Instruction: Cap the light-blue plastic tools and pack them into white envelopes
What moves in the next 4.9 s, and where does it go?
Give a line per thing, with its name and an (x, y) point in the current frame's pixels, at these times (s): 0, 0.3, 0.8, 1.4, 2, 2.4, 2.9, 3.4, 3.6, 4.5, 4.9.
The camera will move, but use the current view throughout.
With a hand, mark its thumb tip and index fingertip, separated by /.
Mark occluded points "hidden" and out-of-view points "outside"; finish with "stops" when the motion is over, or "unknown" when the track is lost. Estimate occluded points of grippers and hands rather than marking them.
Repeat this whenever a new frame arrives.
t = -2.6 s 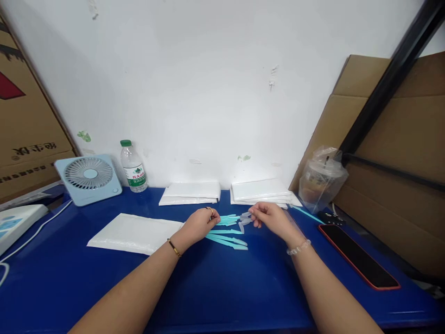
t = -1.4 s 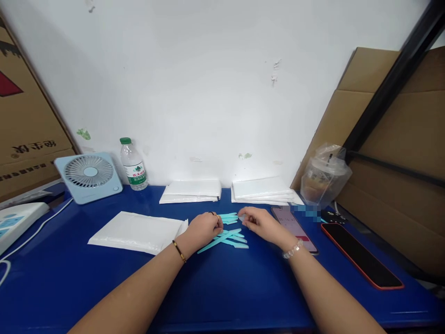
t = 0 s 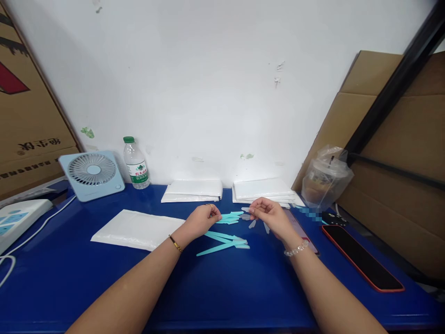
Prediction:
light-blue plastic tool: (227, 215) (228, 220) (227, 232) (227, 232) (227, 232) (227, 232) (227, 232) hidden hidden hidden hidden
light-blue plastic tool: hidden hidden (223, 217) (223, 216) (226, 215) (228, 214) (229, 214) (230, 224) (229, 232) (227, 232) hidden
light-blue plastic tool: hidden hidden hidden hidden hidden hidden hidden hidden hidden (228, 216) (230, 226)
clear plastic cap: (246, 210) (240, 218) (242, 232) (242, 232) hidden hidden hidden hidden hidden hidden hidden
clear plastic cap: (252, 224) (252, 225) (252, 227) (256, 241) (252, 213) (252, 207) (247, 208) (244, 223) hidden hidden hidden
clear plastic cap: hidden hidden hidden hidden hidden hidden hidden hidden (263, 218) (246, 211) (243, 225)
left hand: (222, 217)/(218, 219) (226, 222)/(222, 224) (218, 221)/(218, 219) (217, 213)/(216, 219) (220, 214)/(217, 220) (223, 215)/(219, 221) (223, 215)/(219, 220) (227, 225)/(221, 231) (225, 229)/(223, 231) (223, 215)/(221, 221) (226, 224)/(224, 228)
right hand: (251, 209)/(253, 209) (245, 217)/(244, 217) (254, 226)/(254, 226) (256, 251)/(256, 240) (256, 215)/(253, 216) (255, 202)/(256, 205) (252, 209)/(252, 206) (255, 213)/(253, 211) (267, 219)/(269, 221) (252, 211)/(252, 210) (253, 214)/(252, 213)

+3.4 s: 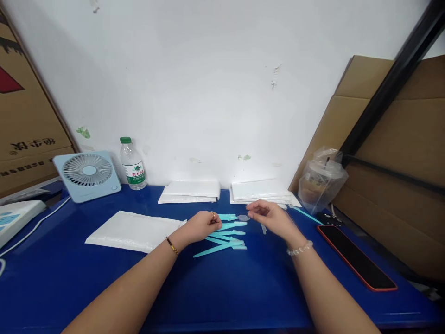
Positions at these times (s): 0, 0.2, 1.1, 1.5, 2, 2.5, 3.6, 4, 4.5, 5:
light-blue plastic tool: hidden hidden (225, 217) (227, 227) (224, 231) hidden hidden hidden hidden hidden
light-blue plastic tool: hidden hidden hidden hidden (220, 215) (223, 211) (223, 227) hidden hidden hidden
light-blue plastic tool: hidden hidden hidden hidden hidden hidden (221, 221) (222, 222) (227, 214) (226, 223)
clear plastic cap: hidden (260, 219) (243, 212) (240, 225) hidden hidden hidden hidden hidden hidden
clear plastic cap: hidden hidden hidden hidden (253, 215) (245, 208) hidden hidden hidden hidden
left hand: (224, 226)/(218, 232) (222, 230)/(220, 232) (220, 216)/(218, 222) (223, 225)/(222, 229) (212, 217)/(213, 219) (214, 209)/(214, 214) (213, 218)/(213, 222) (214, 222)/(213, 223) (219, 217)/(216, 218) (211, 216)/(210, 214)
right hand: (252, 214)/(250, 212) (264, 220)/(266, 222) (248, 212)/(249, 211) (250, 215)/(249, 214) (259, 218)/(258, 218) (250, 207)/(249, 206) (250, 216)/(249, 219) (246, 215)/(246, 216) (246, 209)/(246, 215) (244, 218)/(241, 219)

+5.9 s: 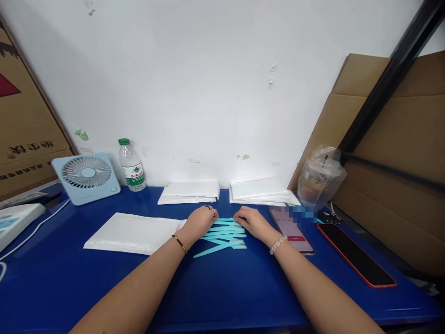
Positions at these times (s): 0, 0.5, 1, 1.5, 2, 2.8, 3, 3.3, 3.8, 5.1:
white padded envelope: (132, 234) (132, 234) (132, 234) (139, 239) (170, 227) (204, 226) (210, 209) (188, 220) (192, 234) (258, 186)
bunch of light-blue plastic tools: (223, 236) (229, 236) (229, 232) (223, 224) (228, 225) (233, 218) (231, 191) hidden hidden hidden
left hand: (214, 217)/(215, 223) (219, 240)/(220, 234) (223, 235)/(225, 230) (147, 264)/(171, 218) (186, 236)/(195, 219) (212, 235)/(221, 208) (223, 216)/(224, 192) (210, 211)/(213, 189) (202, 200)/(206, 195) (199, 198)/(200, 199)
right hand: (237, 218)/(234, 221) (238, 244)/(233, 233) (236, 235)/(231, 228) (236, 230)/(237, 229) (242, 228)/(238, 225) (238, 211)/(228, 207) (240, 195)/(223, 186) (219, 204)/(207, 184) (203, 185)/(208, 182) (262, 184)/(262, 183)

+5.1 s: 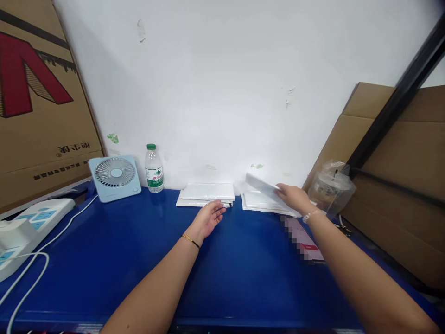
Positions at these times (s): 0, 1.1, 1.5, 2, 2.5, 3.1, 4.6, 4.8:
pair of white padded envelopes: (207, 190) (212, 196) (208, 196) (182, 190) (196, 200) (179, 196) (182, 200) (182, 200)
bunch of light-blue plastic tools: hidden (241, 227) (246, 221) (245, 226) (253, 246) stops
left hand: (219, 202)/(219, 202) (228, 194)/(221, 181) (212, 189)/(209, 180) (164, 180)/(170, 174) (173, 186)/(180, 180) (155, 193)/(162, 184) (235, 232)/(236, 232) (235, 229)/(235, 230)
right hand: (276, 192)/(275, 191) (236, 209)/(233, 216) (240, 206)/(240, 216) (256, 208)/(258, 218) (248, 207)/(244, 219) (262, 218)/(265, 226) (255, 239)/(253, 235) (254, 229)/(252, 230)

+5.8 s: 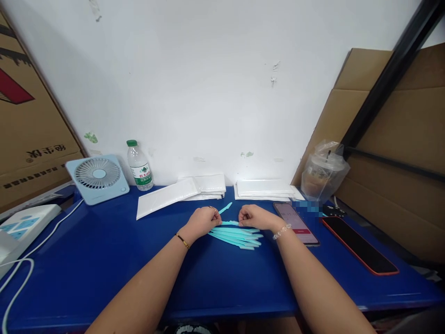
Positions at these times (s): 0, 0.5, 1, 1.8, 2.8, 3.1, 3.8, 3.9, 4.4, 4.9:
light-blue plastic tool: (229, 223) (224, 215) (227, 217) (227, 217) hidden hidden hidden hidden hidden hidden
light-blue plastic tool: hidden hidden (232, 230) (231, 218) (229, 218) (228, 217) hidden hidden hidden hidden
light-blue plastic tool: hidden hidden hidden hidden hidden hidden hidden hidden (235, 229) (227, 216)
left hand: (219, 221)/(218, 224) (219, 216)/(219, 214) (228, 230)/(225, 230) (224, 221)/(222, 210) (222, 219)/(223, 218) (222, 218)/(223, 217) (224, 220)/(225, 211) (225, 221)/(225, 212) (228, 231)/(225, 232) (221, 224)/(219, 213)
right hand: (242, 224)/(243, 224) (247, 215)/(248, 213) (244, 234)/(246, 233) (251, 216)/(250, 215) (246, 219)/(245, 218) (258, 225)/(257, 216) (245, 215)/(240, 212) (247, 214)/(242, 212) (250, 229)/(249, 227) (254, 220)/(253, 219)

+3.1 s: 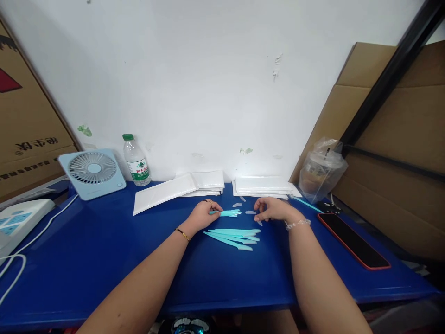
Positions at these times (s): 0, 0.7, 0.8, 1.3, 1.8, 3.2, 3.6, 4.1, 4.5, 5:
light-blue plastic tool: hidden hidden hidden (234, 225) (225, 212) hidden hidden hidden hidden hidden
light-blue plastic tool: hidden hidden hidden hidden hidden (227, 232) (231, 218) (226, 212) hidden hidden
light-blue plastic tool: hidden hidden hidden hidden hidden (232, 242) (232, 242) (230, 240) (233, 220) hidden
left hand: (220, 214)/(222, 213) (222, 216)/(223, 208) (223, 218)/(223, 208) (226, 227)/(223, 228) (219, 220)/(218, 209) (227, 220)/(227, 213) (220, 217)/(222, 220) (222, 214)/(223, 213) (231, 223)/(230, 225) (232, 246)/(230, 235)
right hand: (256, 221)/(255, 212) (244, 211)/(238, 209) (245, 210)/(240, 209) (248, 225)/(247, 223) (252, 217)/(251, 215) (252, 233)/(247, 232) (250, 219)/(246, 219) (254, 249)/(251, 243) (246, 229)/(247, 227) (254, 213)/(251, 215)

